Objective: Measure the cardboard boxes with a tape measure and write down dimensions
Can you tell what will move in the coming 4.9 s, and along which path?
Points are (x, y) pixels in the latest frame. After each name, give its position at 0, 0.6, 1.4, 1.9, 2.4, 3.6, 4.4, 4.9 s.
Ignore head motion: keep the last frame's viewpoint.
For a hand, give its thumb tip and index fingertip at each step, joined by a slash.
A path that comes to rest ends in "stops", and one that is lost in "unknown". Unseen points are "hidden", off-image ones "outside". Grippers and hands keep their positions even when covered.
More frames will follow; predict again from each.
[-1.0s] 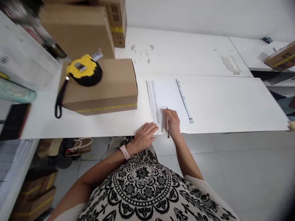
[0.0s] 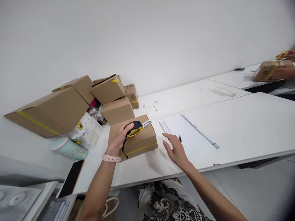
yellow and black tape measure: (135, 128) (135, 128) (91, 157) (86, 159) (85, 161) (168, 174) (165, 177) (110, 192)
left hand: (134, 124)/(135, 125) (138, 119)/(139, 123) (89, 149)/(94, 153) (84, 152)/(88, 155) (82, 156)/(88, 158) (164, 171)/(166, 168) (159, 172)/(163, 169) (116, 201)/(104, 176)
right hand: (165, 143)/(162, 135) (143, 133)/(146, 121) (142, 135)/(139, 128) (141, 136)/(138, 129) (142, 133)/(140, 127) (134, 120)/(133, 119) (133, 120)/(132, 119) (153, 125)/(150, 126)

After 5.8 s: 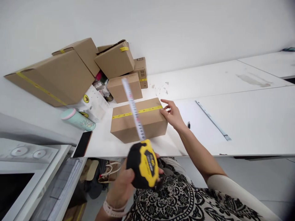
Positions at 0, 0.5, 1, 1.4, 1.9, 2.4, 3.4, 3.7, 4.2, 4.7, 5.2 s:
yellow and black tape measure: (143, 165) (164, 162) (169, 167) (170, 167) (166, 159) (115, 142) (136, 114) (133, 114) stops
cardboard box with yellow tape: (139, 120) (138, 118) (138, 118) (138, 118) (138, 118) (137, 117) (145, 118) stops
black and clear pen: (189, 126) (189, 126) (189, 126) (189, 126) (189, 126) (189, 126) (189, 134) (192, 132) (208, 137) (213, 140) (215, 144)
left hand: (130, 167)/(142, 145) (157, 158)/(169, 153) (165, 164)/(174, 158) (167, 165)/(175, 159) (172, 181)/(161, 142) (117, 146)/(112, 136) (142, 119)/(135, 103) (177, 153)/(180, 146) (188, 156)/(191, 148) (187, 153)/(191, 147) (187, 153)/(191, 147)
right hand: (161, 109)/(160, 100) (150, 91)/(146, 92) (143, 97)/(144, 99) (143, 97)/(145, 99) (162, 103)/(155, 106) (163, 128)/(161, 121) (188, 126)/(192, 128) (192, 126)/(189, 124) (201, 132)/(191, 134) (193, 137)/(195, 138) (193, 141)/(198, 144)

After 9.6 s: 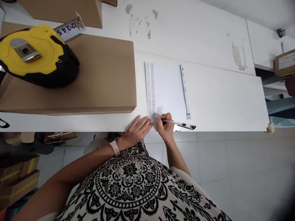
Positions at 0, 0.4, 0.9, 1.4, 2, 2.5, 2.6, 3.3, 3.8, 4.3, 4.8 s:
yellow and black tape measure: (40, 56) (40, 56) (40, 56) (40, 56) (56, 60) (95, 71) (85, 66) (69, 66) outside outside outside
black and clear pen: (177, 123) (177, 123) (178, 122) (174, 130) (166, 113) stops
left hand: (147, 129)/(153, 123) (147, 129)/(153, 123) (147, 129)/(153, 124) (149, 133)/(154, 125) (66, 74)/(2, 26) (66, 36)/(80, 59) (60, 30)/(81, 55) (26, 17)/(67, 50) outside outside unknown
right hand: (158, 117)/(162, 121) (158, 117)/(162, 121) (158, 117)/(163, 121) (165, 110)/(162, 105) (169, 106)/(170, 96) (142, 121)/(140, 118) (140, 117)/(139, 114) (109, 93)/(109, 62) (107, 93)/(98, 76) (105, 93)/(95, 76) (119, 43)/(111, 22)

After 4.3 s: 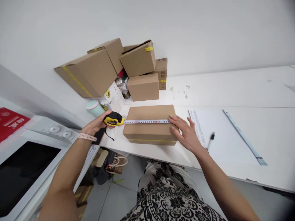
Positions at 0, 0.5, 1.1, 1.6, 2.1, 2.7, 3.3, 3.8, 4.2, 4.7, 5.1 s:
yellow and black tape measure: (113, 119) (118, 133) (173, 172) (182, 180) (152, 160) (125, 141) (166, 165) (175, 181) (178, 181) (179, 184) (169, 153)
cardboard box with yellow tape: (150, 125) (150, 125) (150, 125) (150, 125) (150, 125) (154, 125) (150, 118) stops
left hand: (113, 112)/(115, 117) (116, 130)/(120, 132) (176, 175)/(178, 168) (190, 183)/(186, 171) unknown
right hand: (173, 127)/(167, 120) (184, 108)/(180, 102) (165, 104)/(159, 103) (161, 105)/(160, 106) (186, 119)/(182, 120) (181, 120)/(184, 111) (175, 93)/(169, 93) (162, 99)/(163, 103) (162, 99)/(163, 103) (169, 91)/(169, 96) (191, 136)/(183, 128)

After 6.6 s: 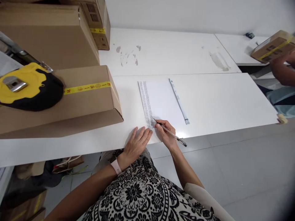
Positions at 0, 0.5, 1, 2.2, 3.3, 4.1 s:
right hand: (157, 124)/(156, 121) (155, 125)/(157, 126) (156, 127)/(161, 131) stops

